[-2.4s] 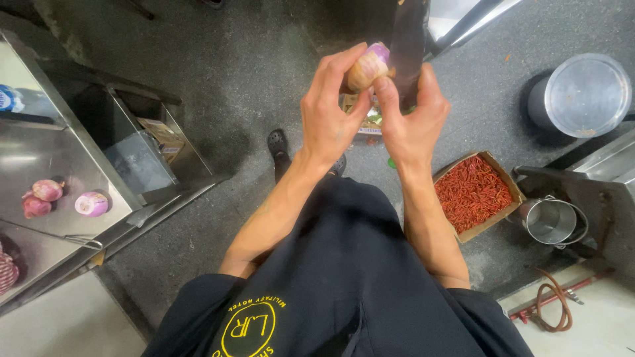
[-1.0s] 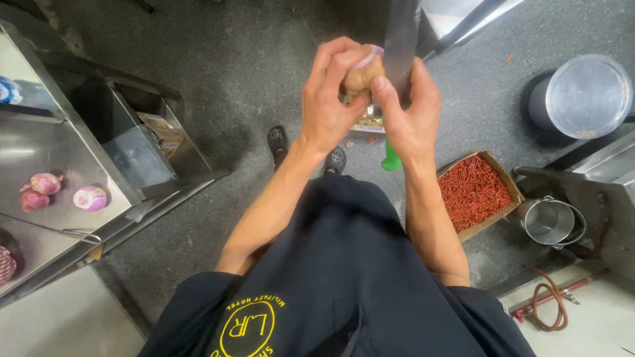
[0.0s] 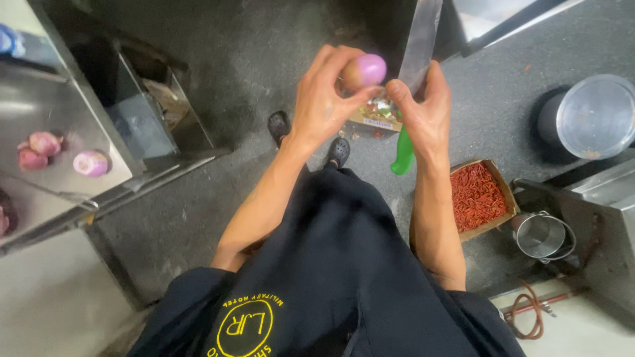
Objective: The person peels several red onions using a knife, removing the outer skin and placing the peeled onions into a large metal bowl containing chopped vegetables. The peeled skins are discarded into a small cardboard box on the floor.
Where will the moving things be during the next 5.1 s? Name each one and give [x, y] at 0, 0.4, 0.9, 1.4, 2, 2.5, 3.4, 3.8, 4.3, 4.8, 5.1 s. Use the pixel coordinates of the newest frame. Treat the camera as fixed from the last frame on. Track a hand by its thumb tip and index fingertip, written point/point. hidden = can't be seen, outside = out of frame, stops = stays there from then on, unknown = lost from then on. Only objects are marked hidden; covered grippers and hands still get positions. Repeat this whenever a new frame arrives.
green-handled knife: [415, 74] [367, 68] [246, 60] [189, 66] [347, 124] [336, 118] [270, 71] [374, 70] [393, 74] [374, 90] [369, 93]
small red onion: [364, 72] [320, 77] [212, 59] [162, 66] [47, 171] [71, 170] stops
large red onion: [32, 159] [32, 159] [32, 159] [32, 159] [32, 159] [42, 158] [229, 57] [340, 36] [373, 35] [358, 24] [364, 18]
left hand: [374, 90]/[363, 59] [332, 90]/[321, 51] [224, 79]/[190, 42] [174, 83]/[135, 55] [42, 166]/[38, 163] [68, 163]/[29, 151] [198, 9]/[258, 40] outside/[361, 21] outside outside outside/[378, 3]
right hand: [388, 82]/[402, 76] [337, 84]/[354, 70] [223, 74]/[239, 70] [180, 84]/[185, 76] [342, 102]/[344, 113] [328, 93]/[333, 107] [267, 85]/[263, 82] [366, 84]/[358, 82] [386, 81]/[372, 81] [372, 95]/[359, 99] [368, 101]/[355, 103]

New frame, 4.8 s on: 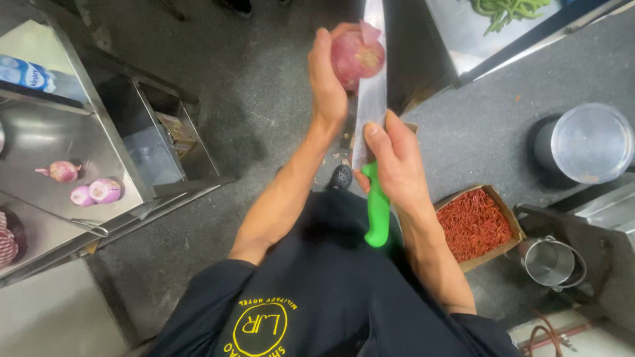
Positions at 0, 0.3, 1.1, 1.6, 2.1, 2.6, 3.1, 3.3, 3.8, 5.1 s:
green-handled knife: [371, 114] [367, 116] [415, 110] [427, 103] [409, 94] [452, 89] [381, 114] [379, 115] [364, 112] [446, 86]
large red onion: [355, 58] [360, 52] [381, 90] [369, 100] [370, 110] [343, 93] [349, 91] [344, 89] [343, 64] [380, 80]
left hand: [320, 35]/[365, 36] [328, 29]/[372, 40] [364, 72]/[392, 70] [354, 73]/[382, 69] [365, 89]/[378, 100] [326, 75]/[353, 78] [321, 65]/[364, 90] [320, 62]/[360, 79] [315, 53]/[356, 58] [363, 81]/[383, 48]
right hand: [369, 118]/[358, 122] [366, 123]/[354, 126] [413, 121]/[401, 116] [398, 113]/[415, 100] [381, 103]/[399, 90] [423, 96]/[446, 84] [372, 129]/[371, 124] [369, 128]/[366, 121] [356, 125]/[350, 110] [427, 111]/[433, 106]

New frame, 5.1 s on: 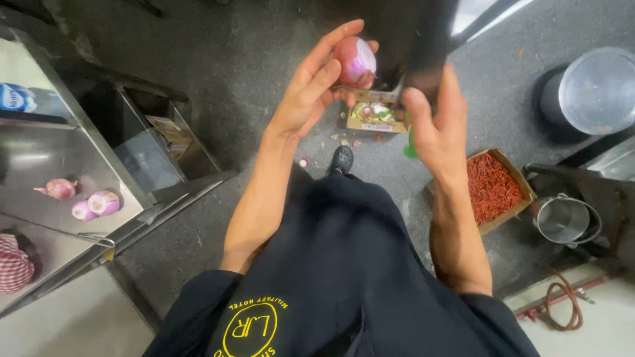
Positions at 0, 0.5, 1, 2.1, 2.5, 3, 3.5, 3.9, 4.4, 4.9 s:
green-handled knife: [427, 60] [364, 56] [367, 54] [398, 54] [445, 59] [428, 45] [385, 62] [375, 66] [382, 62] [401, 64]
large red onion: [354, 61] [335, 71] [337, 67] [354, 58] [339, 59] [325, 54] [340, 62] [337, 65] [343, 69] [341, 74]
left hand: [335, 66]/[353, 25] [334, 71]/[343, 47] [342, 81]/[345, 38] [359, 78]/[347, 39] [355, 74]/[338, 39] [334, 69]/[319, 41] [346, 95]/[340, 40] [345, 98]/[338, 36] [348, 104]/[348, 45] [349, 103]/[349, 41]
right hand: [409, 89]/[415, 83] [347, 90]/[370, 66] [359, 90]/[377, 75] [377, 80]/[384, 66] [406, 75]/[433, 51] [398, 55]/[417, 47] [361, 101]/[385, 75] [349, 106]/[368, 75] [357, 97]/[377, 70] [366, 95]/[386, 70]

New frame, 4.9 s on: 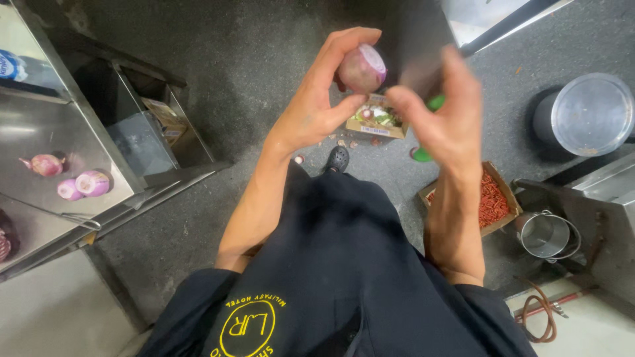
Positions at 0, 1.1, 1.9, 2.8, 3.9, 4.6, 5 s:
green-handled knife: [425, 64] [339, 80] [279, 40] [365, 33] outside [415, 21] [402, 47]
large red onion: [362, 68] [299, 101] [252, 55] [303, 71] [327, 18] [368, 37] [372, 49]
left hand: [366, 99]/[375, 35] [313, 126]/[294, 71] [277, 66]/[230, 33] [311, 85]/[293, 43] [332, 41]/outside [373, 60]/[364, 19] [385, 64]/[377, 25]
right hand: [385, 92]/[408, 69] [329, 113]/[338, 89] [263, 61]/[259, 19] [358, 73]/[358, 66] [342, 20]/[347, 11] [390, 46]/[400, 29] [396, 90]/[394, 75]

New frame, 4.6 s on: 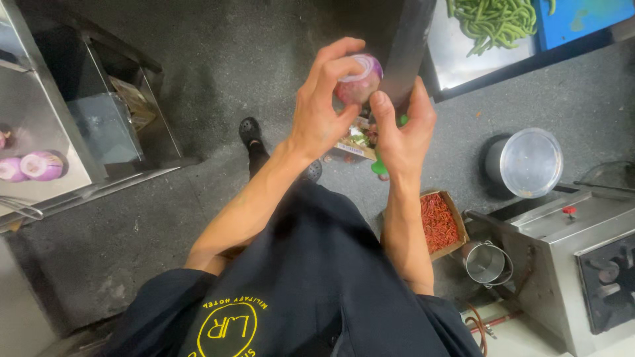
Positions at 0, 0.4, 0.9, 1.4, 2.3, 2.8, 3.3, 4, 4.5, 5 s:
green-handled knife: [402, 74] [387, 93] [417, 95] [390, 85] [404, 91] [391, 89] [378, 87] [393, 84] [368, 82] [397, 80]
large red onion: [358, 79] [360, 91] [353, 81] [356, 87] [347, 80] [353, 86] [350, 88] [354, 93] [343, 89] [356, 85]
left hand: [359, 99]/[358, 64] [369, 105]/[368, 71] [362, 99]/[354, 69] [361, 103]/[357, 69] [351, 96]/[341, 62] [357, 103]/[350, 71] [353, 97]/[354, 73] [357, 103]/[360, 79] [348, 100]/[351, 70] [360, 102]/[356, 67]
right hand: [377, 92]/[387, 78] [377, 131]/[375, 116] [385, 111]/[413, 90] [364, 106]/[374, 90] [388, 103]/[384, 102] [359, 107]/[374, 95] [368, 104]/[364, 104] [363, 108]/[380, 88] [365, 117]/[371, 114] [366, 99]/[381, 83]

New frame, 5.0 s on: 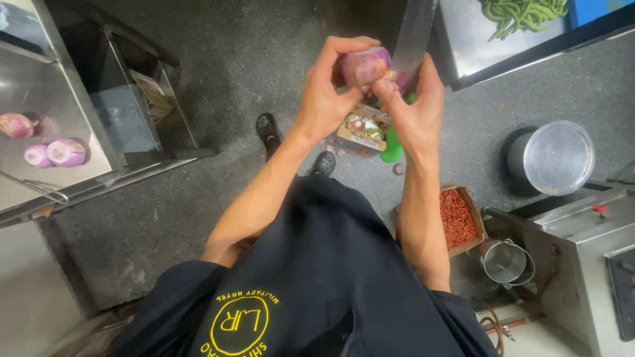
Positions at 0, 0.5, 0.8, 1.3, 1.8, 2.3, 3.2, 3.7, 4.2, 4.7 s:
green-handled knife: [409, 60] [385, 68] [406, 64] [401, 70] [410, 71] [412, 73] [414, 74] [418, 76] [405, 84] [398, 84]
large red onion: [365, 66] [357, 61] [351, 59] [359, 67] [361, 72] [367, 78] [370, 90] [369, 89] [362, 85] [282, 82]
left hand: [370, 85]/[365, 47] [358, 73]/[356, 40] [362, 75]/[350, 46] [364, 83]/[356, 51] [362, 90]/[358, 58] [375, 95]/[369, 66] [373, 106]/[373, 76] [370, 103]/[374, 69] [362, 104]/[364, 72] [274, 95]/[268, 59]
right hand: [376, 81]/[391, 63] [377, 96]/[376, 85] [403, 83]/[415, 88] [405, 92]/[415, 98] [412, 91]/[423, 99] [413, 97]/[423, 106] [414, 91]/[426, 100] [418, 95]/[427, 99] [413, 106]/[417, 116] [387, 97]/[384, 87]

